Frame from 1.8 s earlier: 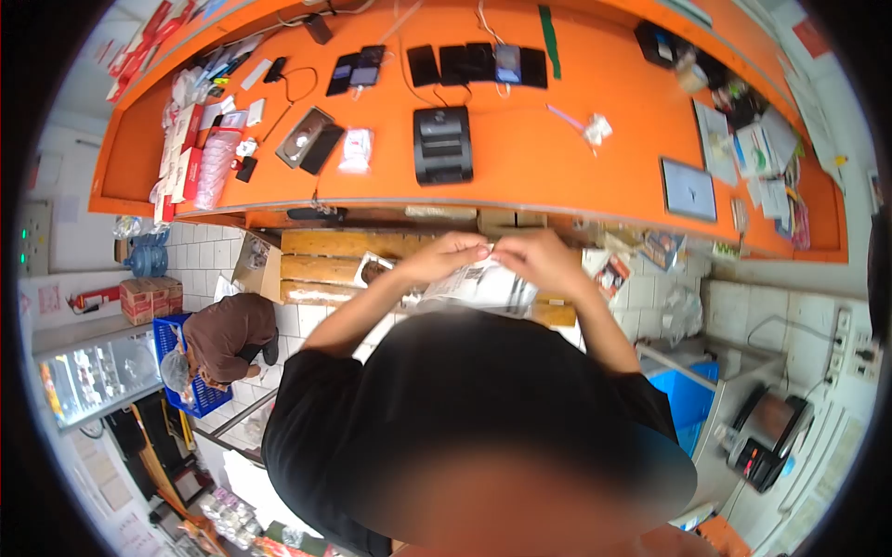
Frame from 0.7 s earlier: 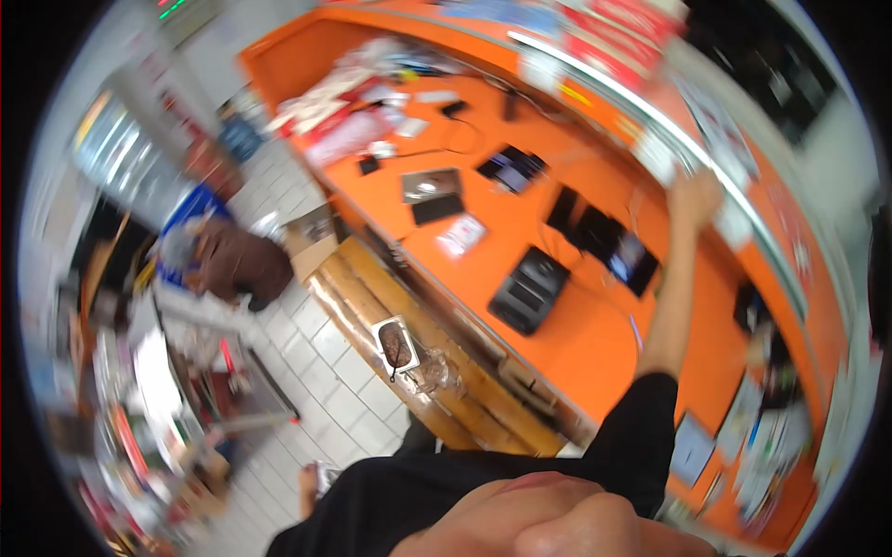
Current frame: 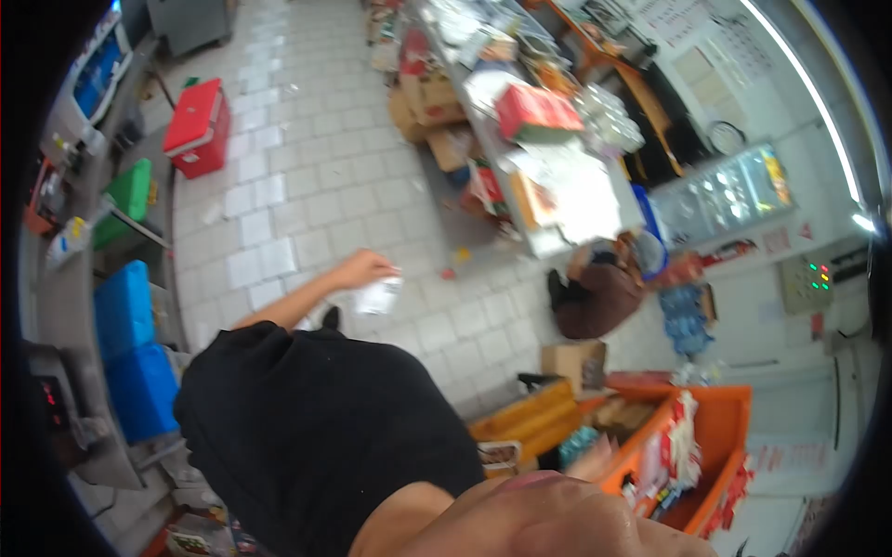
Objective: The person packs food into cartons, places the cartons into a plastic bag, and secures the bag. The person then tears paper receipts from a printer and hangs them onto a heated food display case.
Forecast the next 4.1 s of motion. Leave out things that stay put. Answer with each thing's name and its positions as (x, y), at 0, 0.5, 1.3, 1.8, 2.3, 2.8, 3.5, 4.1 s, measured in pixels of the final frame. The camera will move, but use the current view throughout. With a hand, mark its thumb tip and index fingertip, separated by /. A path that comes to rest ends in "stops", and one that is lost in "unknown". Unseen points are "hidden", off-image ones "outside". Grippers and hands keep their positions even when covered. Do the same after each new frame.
white paper receipt with QR code: (376, 294) (321, 66) outside outside outside outside outside outside
white GoFood paper receipt: (376, 294) (320, 63) outside outside outside outside outside outside
left hand: (393, 273)/(390, 273) (326, 44)/(324, 47) outside outside outside outside outside outside
right hand: (607, 459)/(604, 447) (334, 53)/(338, 46) outside outside outside outside outside outside

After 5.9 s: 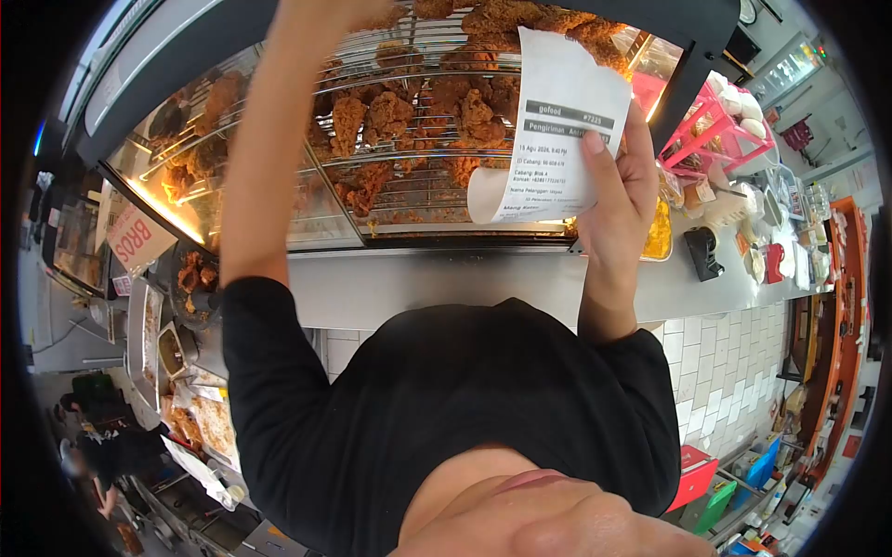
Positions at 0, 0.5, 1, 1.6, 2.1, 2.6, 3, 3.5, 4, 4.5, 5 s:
white GoFood paper receipt: (560, 132) (455, 100) (426, 130) (408, 143) (352, 124) (349, 100) (294, 9) outside outside outside outside
left hand: outside outside (420, 206)/(415, 113) (412, 201)/(429, 160) (247, 77)/(251, 38) (317, 91)/(335, 48) unknown
right hand: (589, 132)/(600, 81) (469, 192)/(476, 131) (437, 169)/(432, 130) (435, 171)/(442, 115) (395, 208)/(391, 211) (392, 157)/(389, 159) (375, 100)/(362, 103) (377, 180)/(365, 171) (410, 240)/(402, 232) (388, 280)/(384, 275) (375, 316)/(372, 312)

